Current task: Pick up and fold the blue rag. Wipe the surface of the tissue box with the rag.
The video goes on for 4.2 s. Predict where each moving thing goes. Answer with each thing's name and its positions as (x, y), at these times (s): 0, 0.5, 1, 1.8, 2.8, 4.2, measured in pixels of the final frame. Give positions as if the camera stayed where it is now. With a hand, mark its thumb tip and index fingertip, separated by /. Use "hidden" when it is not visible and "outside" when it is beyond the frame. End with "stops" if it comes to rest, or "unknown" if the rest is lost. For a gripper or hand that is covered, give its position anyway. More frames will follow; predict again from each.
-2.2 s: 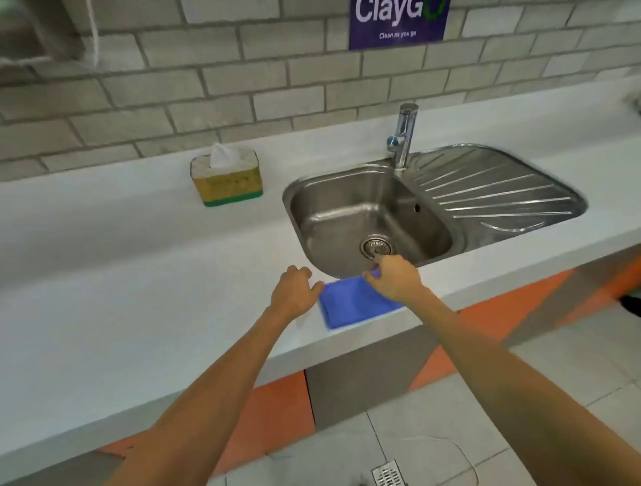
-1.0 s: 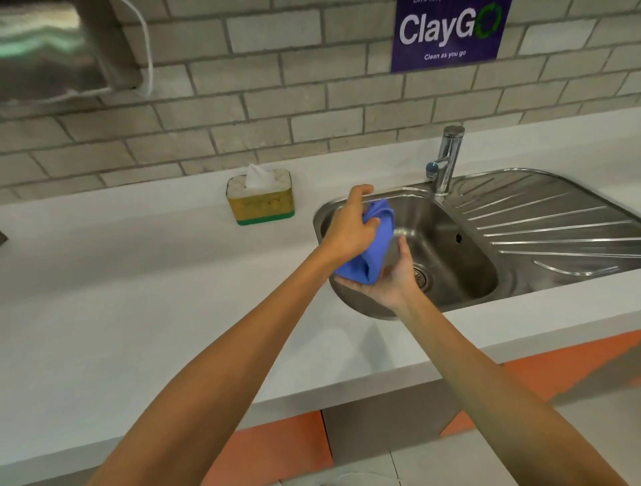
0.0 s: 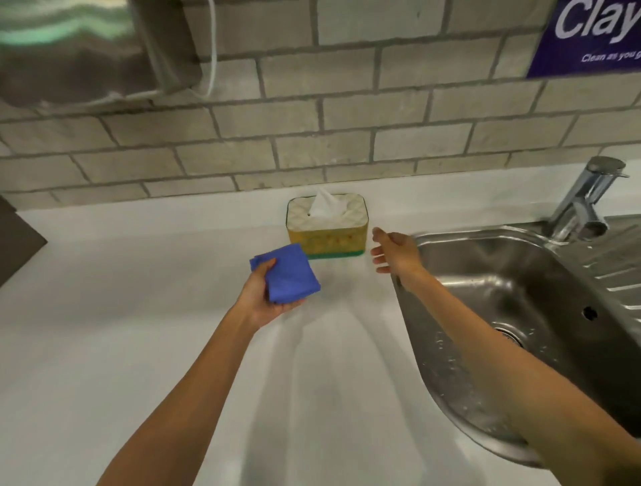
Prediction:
blue rag: (287, 274) (276, 232) (280, 236) (268, 262) (296, 257) (306, 253)
yellow tissue box with green base: (327, 226) (327, 226) (329, 239) (329, 282) (341, 275) (339, 280)
left hand: (276, 260)/(290, 262) (276, 223)/(275, 223) (290, 232)/(287, 232) (276, 245)/(273, 258) (319, 264)/(302, 244) (331, 257)/(318, 242)
right hand: (374, 227)/(371, 240) (362, 211)/(363, 216) (359, 234)/(358, 230) (366, 249)/(375, 267) (364, 247)/(355, 260) (361, 252)/(359, 261)

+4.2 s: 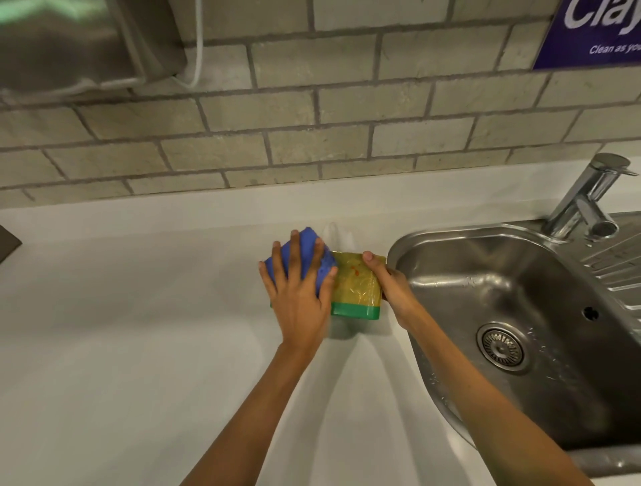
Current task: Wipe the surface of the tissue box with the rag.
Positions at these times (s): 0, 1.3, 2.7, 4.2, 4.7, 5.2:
blue rag: (303, 258) (345, 266) (309, 259) (260, 293) (267, 315) (256, 291)
yellow tissue box with green base: (338, 284) (320, 280) (318, 264) (307, 276) (309, 277) (319, 286)
left hand: (331, 262)/(316, 245) (371, 283)/(358, 255) (324, 256)/(302, 240) (273, 281)/(258, 278) (268, 295)/(270, 295) (258, 273)/(261, 275)
right hand: (361, 254)/(358, 263) (364, 250)/(350, 267) (341, 245)/(365, 225) (309, 320)/(312, 315) (363, 264)/(358, 253) (365, 268)/(366, 263)

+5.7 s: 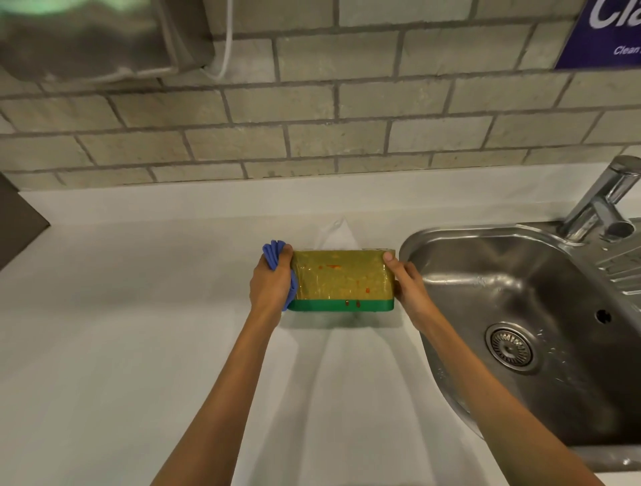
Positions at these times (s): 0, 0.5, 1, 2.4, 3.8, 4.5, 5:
blue rag: (279, 266) (295, 259) (296, 266) (312, 255) (335, 259) (352, 282) (302, 256)
yellow tissue box with green base: (340, 279) (345, 276) (341, 273) (335, 269) (338, 265) (336, 261) (334, 256)
left hand: (284, 244)/(285, 253) (309, 257)/(289, 231) (316, 272)/(303, 248) (339, 256)/(325, 240) (364, 257)/(352, 251) (375, 297)/(367, 263) (317, 241)/(295, 243)
right hand: (381, 257)/(384, 268) (382, 253)/(361, 258) (375, 250)/(365, 258) (370, 249)/(362, 262) (385, 243)/(357, 260) (374, 243)/(358, 265) (363, 246)/(372, 238)

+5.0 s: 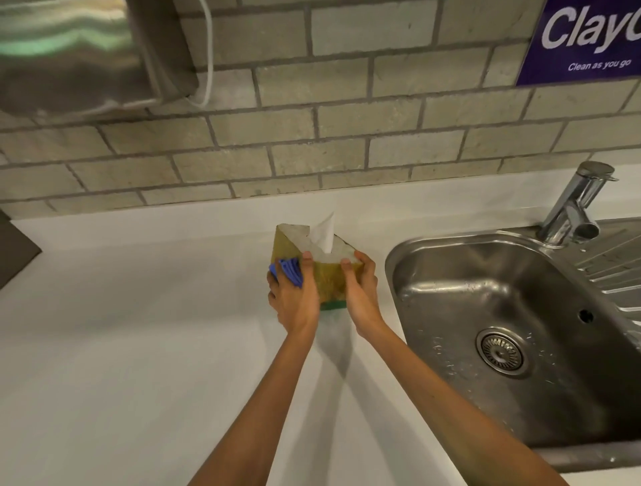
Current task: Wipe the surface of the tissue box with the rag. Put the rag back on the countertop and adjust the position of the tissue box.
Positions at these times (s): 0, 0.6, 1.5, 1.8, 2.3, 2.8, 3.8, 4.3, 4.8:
blue rag: (287, 271) (305, 312) (436, 436) (492, 462) (508, 483) outside outside outside hidden
yellow tissue box with green base: (319, 269) (321, 279) (331, 287) (331, 287) (331, 287) (331, 287) (331, 287) (312, 261) (326, 233)
left hand: (300, 255)/(280, 258) (283, 299)/(283, 302) (401, 386)/(468, 413) (475, 472)/(488, 458) outside/(441, 454) (466, 467)/(439, 437) (318, 321)/(319, 330) (269, 256)/(271, 261) (286, 213)/(292, 214)
right hand: (344, 258)/(355, 250) (341, 302)/(338, 278) (458, 455)/(446, 426) (589, 477)/(600, 475) outside outside/(637, 475) (377, 292)/(379, 291) (349, 235)/(364, 232) (350, 229)/(367, 220)

